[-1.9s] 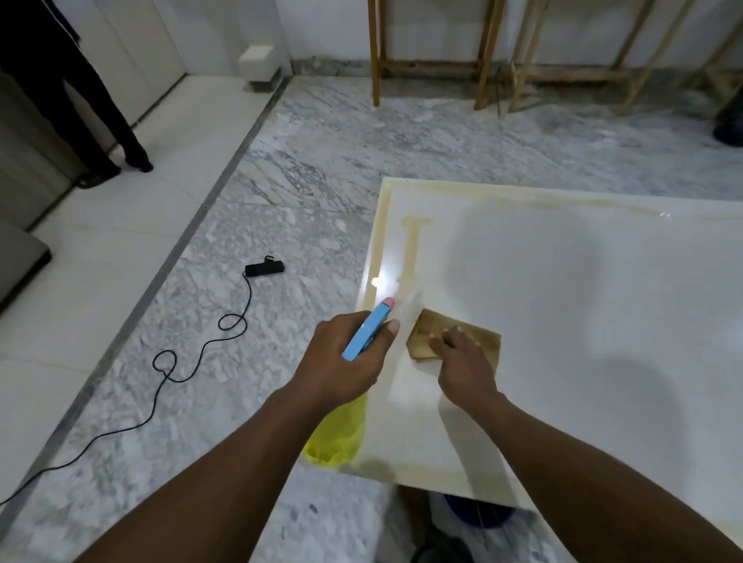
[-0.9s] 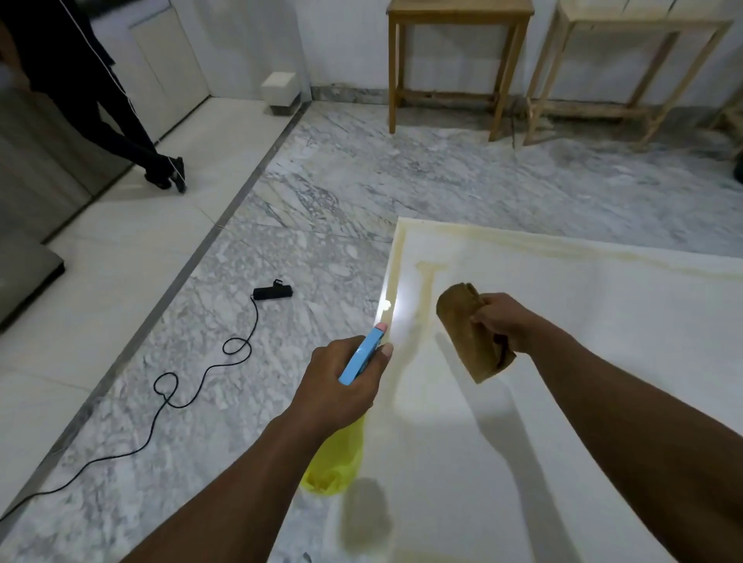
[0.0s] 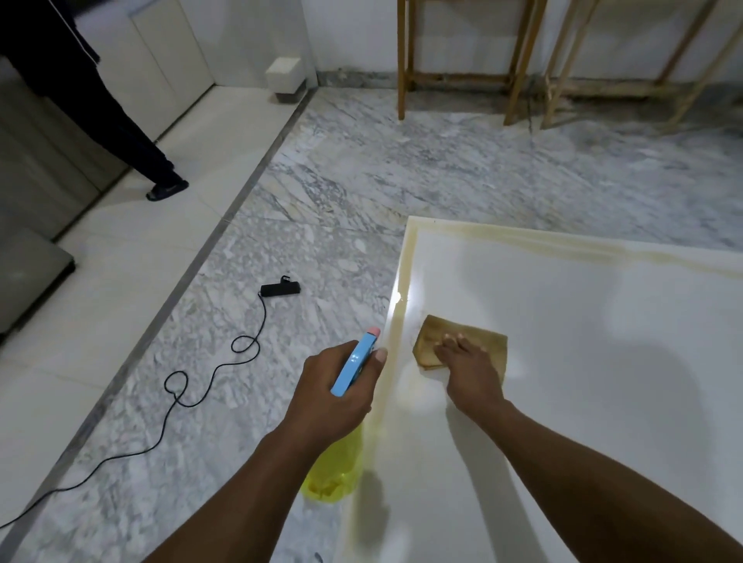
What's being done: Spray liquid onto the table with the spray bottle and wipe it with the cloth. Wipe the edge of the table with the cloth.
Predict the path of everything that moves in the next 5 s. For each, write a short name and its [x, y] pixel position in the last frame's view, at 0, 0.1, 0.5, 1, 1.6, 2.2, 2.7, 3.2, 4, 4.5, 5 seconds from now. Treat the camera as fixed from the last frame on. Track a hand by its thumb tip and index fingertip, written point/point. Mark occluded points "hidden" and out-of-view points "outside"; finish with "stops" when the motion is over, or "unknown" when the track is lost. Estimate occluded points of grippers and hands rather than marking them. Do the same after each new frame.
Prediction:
yellow spray bottle with blue trigger head: [341, 436] [333, 471] outside outside [276, 428] [278, 458] outside [177, 523] [259, 378] [186, 325] [185, 296]
folded brown cloth: [461, 347] [460, 374] [453, 529] [462, 506] [432, 262] [435, 354] [396, 512] [424, 515] [379, 357] [309, 304] [311, 306]
left hand: [380, 349]/[368, 362] [376, 377]/[366, 390] outside [299, 556]/outside [315, 348]/[303, 373] [325, 377]/[305, 404] [215, 539]/outside [247, 431]/[245, 438] [343, 335]/[322, 346] [272, 302]/[242, 310] [269, 290]/[224, 292]
right hand: [459, 370]/[436, 345] [458, 401]/[433, 372] outside/[419, 523] [459, 501]/[452, 488] [444, 279]/[436, 271] [438, 382]/[417, 357] [401, 537]/[391, 514] [460, 528]/[434, 471] [429, 331]/[399, 317] [354, 281]/[325, 263] [330, 292]/[323, 283]

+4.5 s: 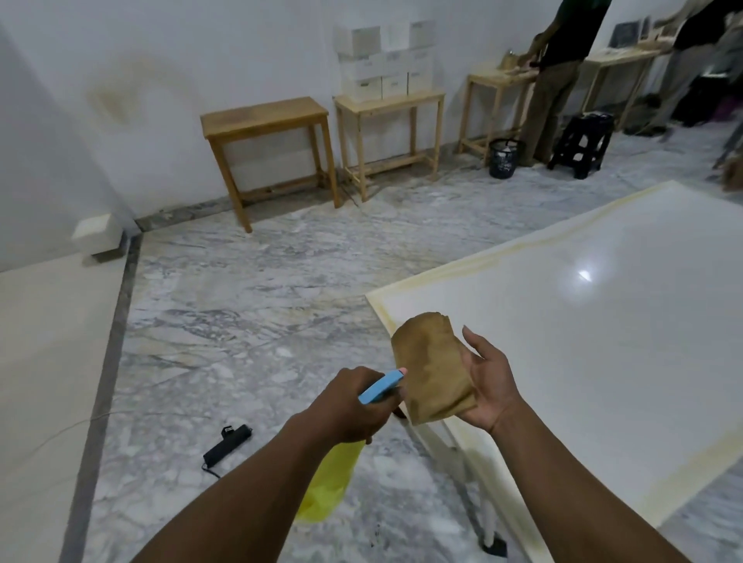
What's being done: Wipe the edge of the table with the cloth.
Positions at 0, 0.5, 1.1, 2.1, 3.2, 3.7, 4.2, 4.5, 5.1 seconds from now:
yellow spray bottle with blue trigger head: [341, 460] [313, 440] [306, 368] [323, 386] outside outside outside outside [305, 436]
folded brown cloth: [433, 368] [418, 376] [399, 286] [387, 306] [500, 487] outside [568, 550] [463, 488] [401, 311]
left hand: [404, 386]/[385, 409] [382, 384]/[359, 405] [344, 321]/[327, 338] [354, 346]/[341, 362] [431, 542]/outside outside outside [460, 526]/[440, 547] [345, 377]/[326, 394]
right hand: [460, 329]/[424, 333] [431, 354]/[412, 354] [391, 281]/[390, 278] [380, 319]/[378, 301] [497, 524]/[487, 477] outside [585, 522]/[544, 516] [469, 456]/[437, 461] [398, 299]/[395, 300]

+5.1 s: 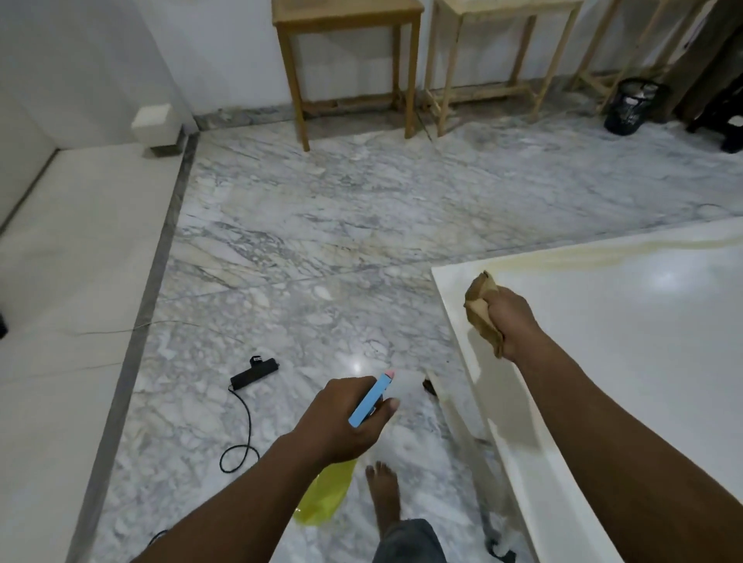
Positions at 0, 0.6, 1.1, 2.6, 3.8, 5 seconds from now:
yellow spray bottle with blue trigger head: [333, 467] [319, 370] [320, 451] outside outside outside
folded brown cloth: [482, 311] [438, 271] [466, 341] outside outside outside
left hand: [397, 397]/[368, 413] [362, 323]/[342, 340] [376, 390]/[352, 405] outside outside outside
right hand: [483, 295]/[476, 293] [434, 298]/[428, 273] [460, 373]/[456, 347] outside outside outside

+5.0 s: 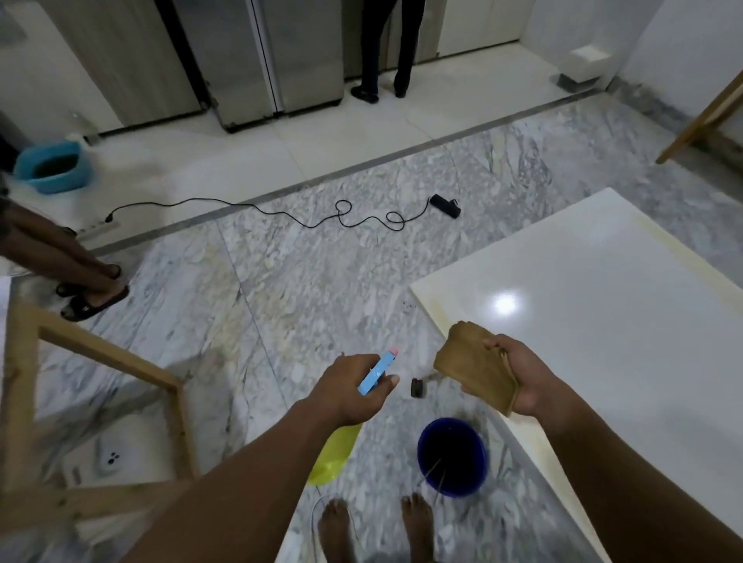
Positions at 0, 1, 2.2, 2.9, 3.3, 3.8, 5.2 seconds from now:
yellow spray bottle with blue trigger head: [342, 433] [408, 421] outside outside outside outside hidden
folded brown cloth: [476, 366] [435, 289] [568, 480] outside outside outside outside
left hand: [396, 373]/[373, 388] [428, 357]/[415, 374] outside outside outside outside unknown
right hand: [481, 345]/[468, 348] [422, 304]/[421, 281] [558, 508]/[551, 461] outside outside outside outside

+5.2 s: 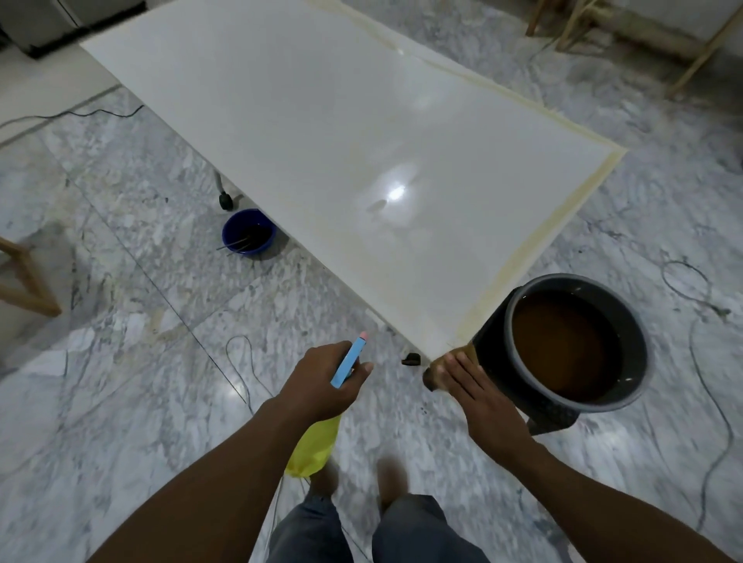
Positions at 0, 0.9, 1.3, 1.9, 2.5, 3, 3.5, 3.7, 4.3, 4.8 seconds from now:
yellow spray bottle with blue trigger head: [320, 424] [131, 313] [100, 216] outside outside outside [10, 108] [28, 138] [84, 179] [183, 237]
folded brown cloth: [450, 369] [219, 223] [165, 142] [98, 91] [69, 22] [89, 49] [119, 73] [138, 90] [186, 133] [251, 187]
left hand: [369, 361]/[349, 374] [195, 260]/[175, 262] [143, 169]/[138, 179] [25, 86]/[21, 96] outside/[0, 71] [18, 59]/[22, 74] [40, 81]/[39, 95] [60, 109]/[56, 116] [113, 140]/[113, 157] [217, 197]/[205, 202]
right hand: [485, 406]/[445, 365] [227, 192]/[201, 209] [169, 115]/[146, 131] [84, 70]/[86, 95] [74, 37]/[72, 21] [100, 69]/[80, 46] [133, 97]/[111, 73] [153, 119]/[129, 88] [201, 155]/[179, 133] [271, 214]/[243, 188]

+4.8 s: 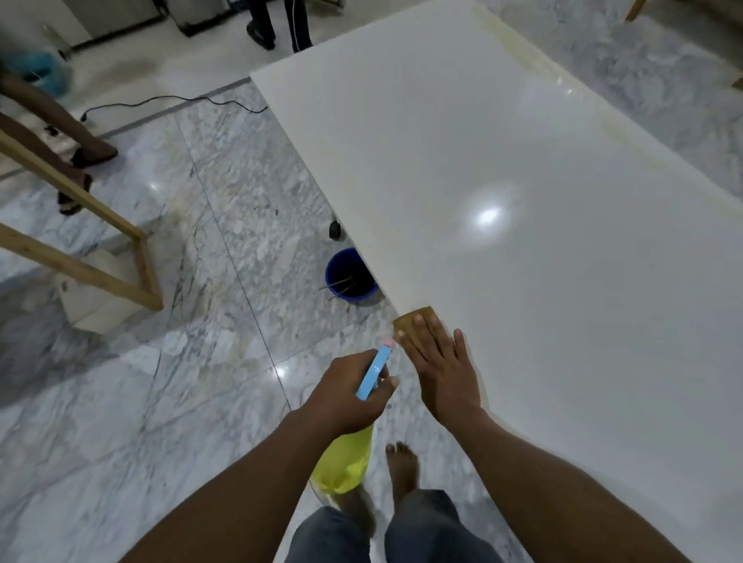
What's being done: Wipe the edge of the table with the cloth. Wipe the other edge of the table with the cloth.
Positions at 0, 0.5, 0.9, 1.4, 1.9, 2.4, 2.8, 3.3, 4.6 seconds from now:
yellow spray bottle with blue trigger head: [349, 436] outside outside outside outside outside outside outside outside
folded brown cloth: [418, 327] [492, 445] outside outside outside outside outside outside outside
left hand: [395, 375]/[381, 382] [440, 539]/[417, 538] outside outside outside outside outside outside outside
right hand: [435, 369]/[409, 328] [514, 491]/[486, 449] outside outside outside outside outside outside outside

